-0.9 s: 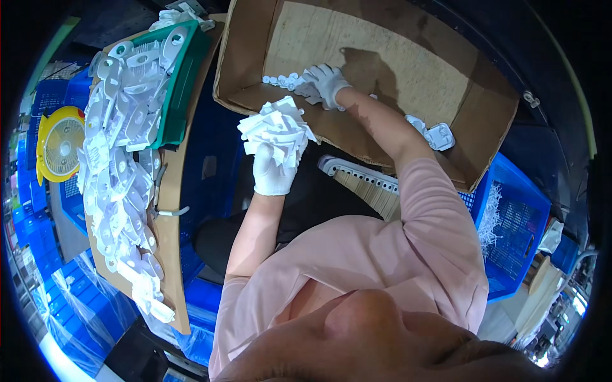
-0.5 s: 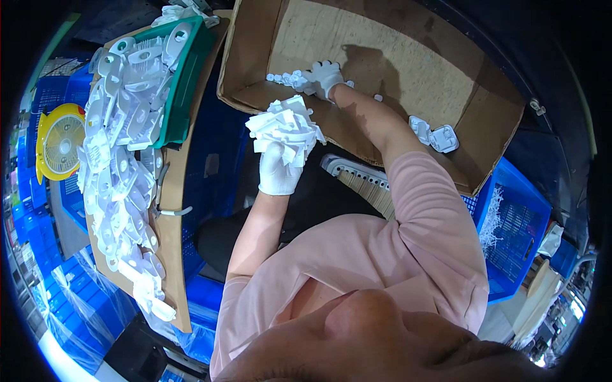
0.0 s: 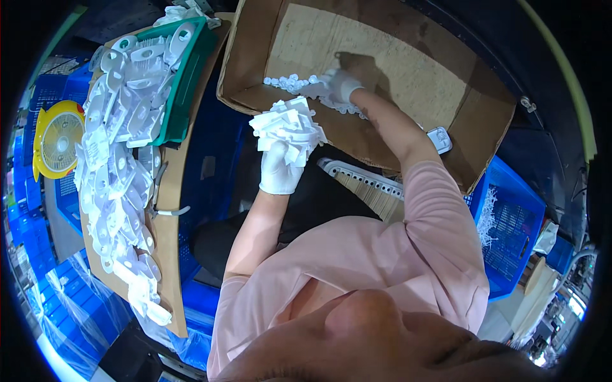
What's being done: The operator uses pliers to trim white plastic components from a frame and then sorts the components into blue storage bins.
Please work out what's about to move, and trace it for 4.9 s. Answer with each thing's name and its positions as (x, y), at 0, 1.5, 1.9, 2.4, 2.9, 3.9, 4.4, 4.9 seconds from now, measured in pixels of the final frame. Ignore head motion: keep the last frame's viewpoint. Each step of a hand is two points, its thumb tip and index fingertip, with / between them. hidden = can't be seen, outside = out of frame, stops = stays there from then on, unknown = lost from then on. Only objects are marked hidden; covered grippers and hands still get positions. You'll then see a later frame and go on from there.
bunch of white plastic parts: (287, 129) (300, 132) (290, 128) (279, 136) (282, 136) (288, 135) stops
left hand: (279, 145)/(286, 109) (299, 161)/(298, 121) (281, 151)/(280, 118) (252, 155)/(266, 115) (258, 155)/(272, 115) (264, 152)/(280, 120) (259, 156)/(273, 120) (270, 152)/(279, 117)
right hand: (329, 91)/(322, 77) (329, 131)/(325, 121) (322, 130)/(311, 130) (347, 93)/(349, 85) (327, 98)/(324, 94) (321, 82)/(323, 83) (316, 88)/(319, 87) (318, 81)/(319, 77)

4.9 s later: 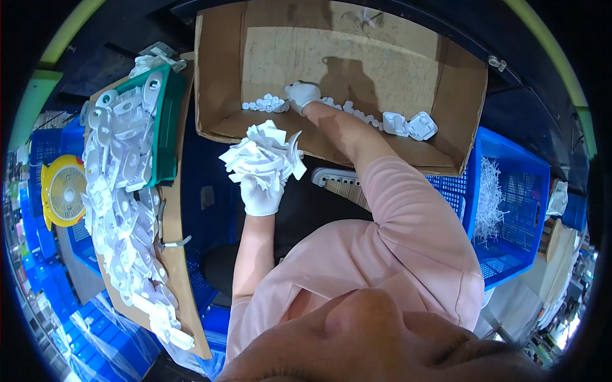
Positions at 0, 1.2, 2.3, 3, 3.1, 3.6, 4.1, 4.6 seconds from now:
left hand: (247, 177)/(251, 142) (247, 176)/(255, 141) (269, 154)/(267, 124) (263, 148)/(259, 124) (269, 145)/(265, 124) (243, 160)/(255, 128) (255, 176)/(251, 137) (250, 176)/(248, 139)
right hand: (290, 96)/(291, 92) (281, 111)/(290, 110) (277, 144)/(269, 127) (256, 138)/(256, 112) (243, 141)/(240, 121) (231, 146)/(234, 131) (273, 94)/(267, 90) (314, 92)/(318, 90)

